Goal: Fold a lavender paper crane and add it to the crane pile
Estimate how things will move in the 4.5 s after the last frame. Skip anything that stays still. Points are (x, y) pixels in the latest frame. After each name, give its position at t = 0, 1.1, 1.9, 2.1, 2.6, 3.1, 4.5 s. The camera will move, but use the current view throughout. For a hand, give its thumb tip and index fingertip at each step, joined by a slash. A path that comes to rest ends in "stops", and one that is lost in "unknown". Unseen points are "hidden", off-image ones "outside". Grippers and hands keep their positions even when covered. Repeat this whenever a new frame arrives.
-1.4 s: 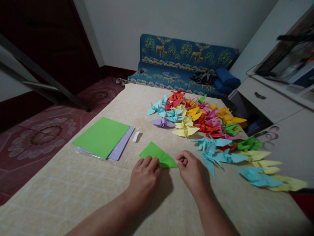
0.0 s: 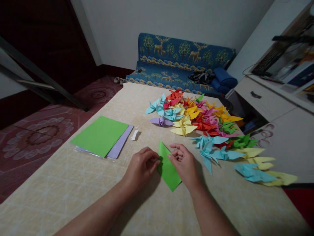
folded green origami paper: (169, 168) (166, 161) (166, 160) stops
left hand: (158, 162)/(160, 160) (158, 165)/(163, 169) (159, 169)/(162, 171) (163, 168)/(160, 171) (161, 167)/(160, 170) (163, 166)/(167, 166) (161, 174)/(163, 175)
right hand: (169, 155)/(170, 147) (173, 177)/(167, 176) (175, 163)/(175, 166) (176, 162)/(177, 167) (176, 161)/(178, 167) (175, 162)/(176, 165) (179, 180)/(169, 165)

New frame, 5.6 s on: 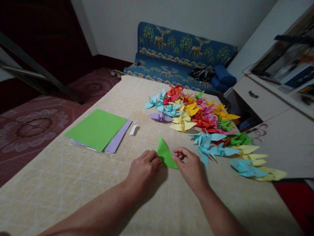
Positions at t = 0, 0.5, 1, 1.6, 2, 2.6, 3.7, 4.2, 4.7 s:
folded green origami paper: (166, 155) (165, 154) (166, 151) (164, 152) (162, 143) (171, 141) (173, 147) (164, 146) (171, 170)
left hand: (161, 163)/(161, 164) (162, 165)/(164, 164) (161, 174)/(161, 172) (163, 167)/(164, 165) (158, 149)/(158, 156) (168, 144)/(165, 150) (178, 158)/(170, 164) (159, 144)/(158, 148) (168, 158)/(163, 166)
right hand: (175, 156)/(173, 152) (175, 154)/(173, 153) (148, 193)/(161, 157) (176, 167)/(168, 160) (178, 142)/(181, 135) (169, 152)/(170, 144) (173, 146)/(175, 155) (167, 152)/(168, 152) (179, 146)/(179, 149)

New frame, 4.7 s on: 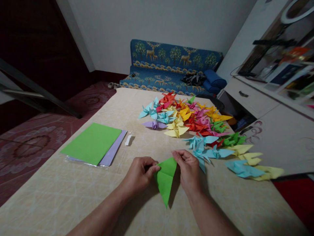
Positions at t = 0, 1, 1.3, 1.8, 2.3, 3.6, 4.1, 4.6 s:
folded green origami paper: (166, 178) (154, 171) (155, 172) (156, 173) (155, 173) (161, 167) (165, 162) (165, 157)
left hand: (162, 166)/(158, 175) (159, 153)/(157, 165) (158, 154)/(153, 166) (157, 154)/(153, 167) (157, 155)/(153, 168) (159, 155)/(156, 165) (159, 155)/(154, 154) (158, 155)/(156, 157)
right hand: (172, 152)/(173, 156) (164, 158)/(162, 156) (163, 160)/(164, 155) (166, 159)/(165, 156) (166, 159)/(164, 157) (165, 160)/(173, 142) (165, 158)/(162, 160) (160, 164)/(159, 165)

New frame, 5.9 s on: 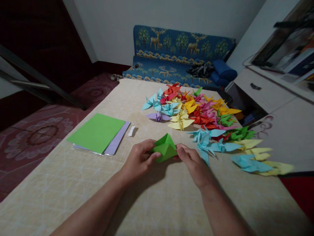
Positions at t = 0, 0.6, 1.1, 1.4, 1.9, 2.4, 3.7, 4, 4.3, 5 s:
folded green origami paper: (165, 148) (165, 148) (166, 150) (164, 151) (166, 158) (167, 155) (164, 155) (161, 159) (164, 169) (170, 173)
left hand: (161, 154)/(159, 156) (164, 153)/(157, 157) (165, 153)/(160, 154) (162, 148)/(161, 150) (165, 153)/(163, 157) (171, 161)/(164, 150) (160, 147)/(158, 150) (161, 149)/(157, 153) (165, 154)/(160, 160) (165, 160)/(159, 169)

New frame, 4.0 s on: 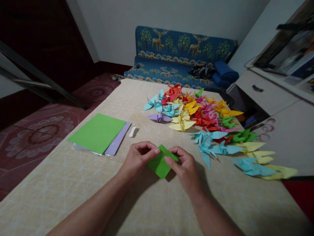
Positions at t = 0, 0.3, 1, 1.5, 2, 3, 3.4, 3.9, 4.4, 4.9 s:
folded green origami paper: (162, 161) (166, 171) (171, 176) (165, 143) (168, 144) (168, 148) (168, 153) (167, 152) (166, 151) (162, 144)
left hand: (162, 151)/(158, 154) (166, 156)/(162, 162) (167, 162)/(161, 171) (159, 145)/(156, 156) (169, 155)/(162, 167) (157, 147)/(157, 152) (157, 153)/(164, 150) (159, 156)/(164, 150) (160, 152)/(158, 143) (158, 148)/(151, 150)
right hand: (165, 157)/(167, 156) (168, 154)/(169, 157) (166, 157)/(170, 162) (176, 149)/(172, 144) (175, 146)/(177, 157) (172, 152)/(172, 147) (177, 153)/(173, 151) (177, 153)/(173, 150) (173, 153)/(176, 138) (174, 155)/(172, 144)

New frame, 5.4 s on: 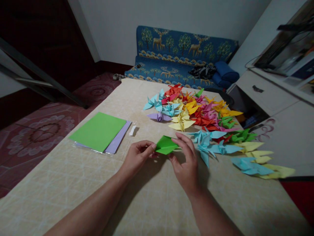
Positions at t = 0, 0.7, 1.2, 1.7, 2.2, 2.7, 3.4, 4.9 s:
folded green origami paper: (166, 146) (161, 146) (159, 142) (159, 146) (160, 154) (160, 154) (160, 154) (163, 150)
left hand: (159, 146)/(158, 149) (155, 142)/(151, 146) (154, 142)/(150, 148) (153, 145)/(149, 152) (154, 154)/(150, 156) (151, 159)/(153, 158) (151, 156)/(150, 160) (149, 157)/(155, 158)
right hand: (173, 151)/(171, 141) (177, 154)/(172, 144) (166, 154)/(162, 152) (163, 159)/(165, 153) (166, 157)/(165, 160) (166, 157)/(165, 161) (168, 154)/(167, 157) (140, 183)/(156, 147)

